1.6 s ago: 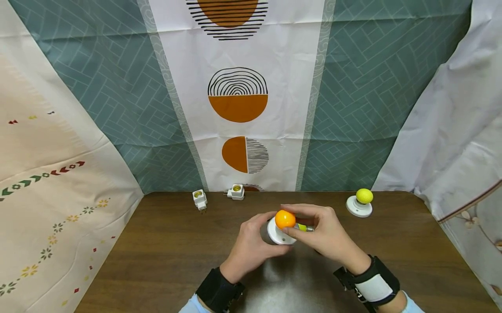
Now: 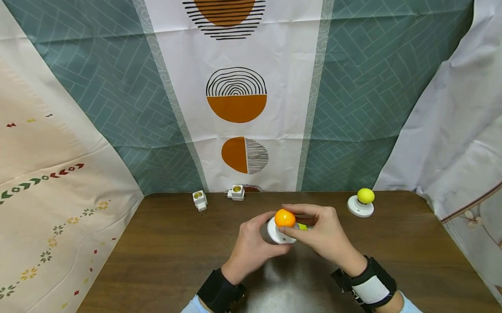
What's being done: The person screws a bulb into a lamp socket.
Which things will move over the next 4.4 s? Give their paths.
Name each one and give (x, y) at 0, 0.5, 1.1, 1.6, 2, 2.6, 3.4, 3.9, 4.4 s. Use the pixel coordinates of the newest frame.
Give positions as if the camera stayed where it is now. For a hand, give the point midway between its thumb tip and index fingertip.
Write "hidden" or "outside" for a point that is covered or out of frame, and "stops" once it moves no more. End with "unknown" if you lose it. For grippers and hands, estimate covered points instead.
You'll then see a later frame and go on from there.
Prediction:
orange light bulb: (285, 218) (286, 221) (285, 222) (286, 219) (286, 219) (286, 218) (277, 211) (285, 220) (287, 227)
right hand: (281, 220) (281, 221) (281, 222) (283, 220) (281, 220) (282, 219) (290, 225) (283, 233) (282, 239)

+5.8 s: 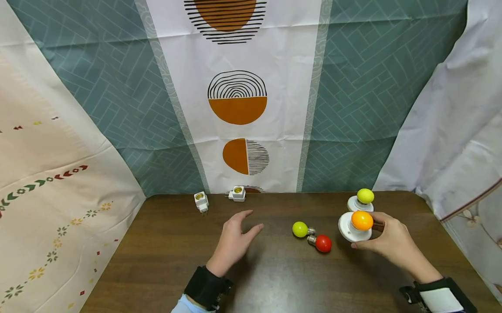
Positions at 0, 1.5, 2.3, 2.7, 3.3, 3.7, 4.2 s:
orange light bulb: (362, 221) (377, 227) stops
round white lamp socket: (354, 229) (372, 237) (371, 237) (378, 238) stops
left hand: (255, 219) (252, 222) (249, 220) (246, 215) (243, 216) (233, 201) (235, 195)
right hand: (355, 232) (374, 241) (376, 234) (366, 210) (332, 215) stops

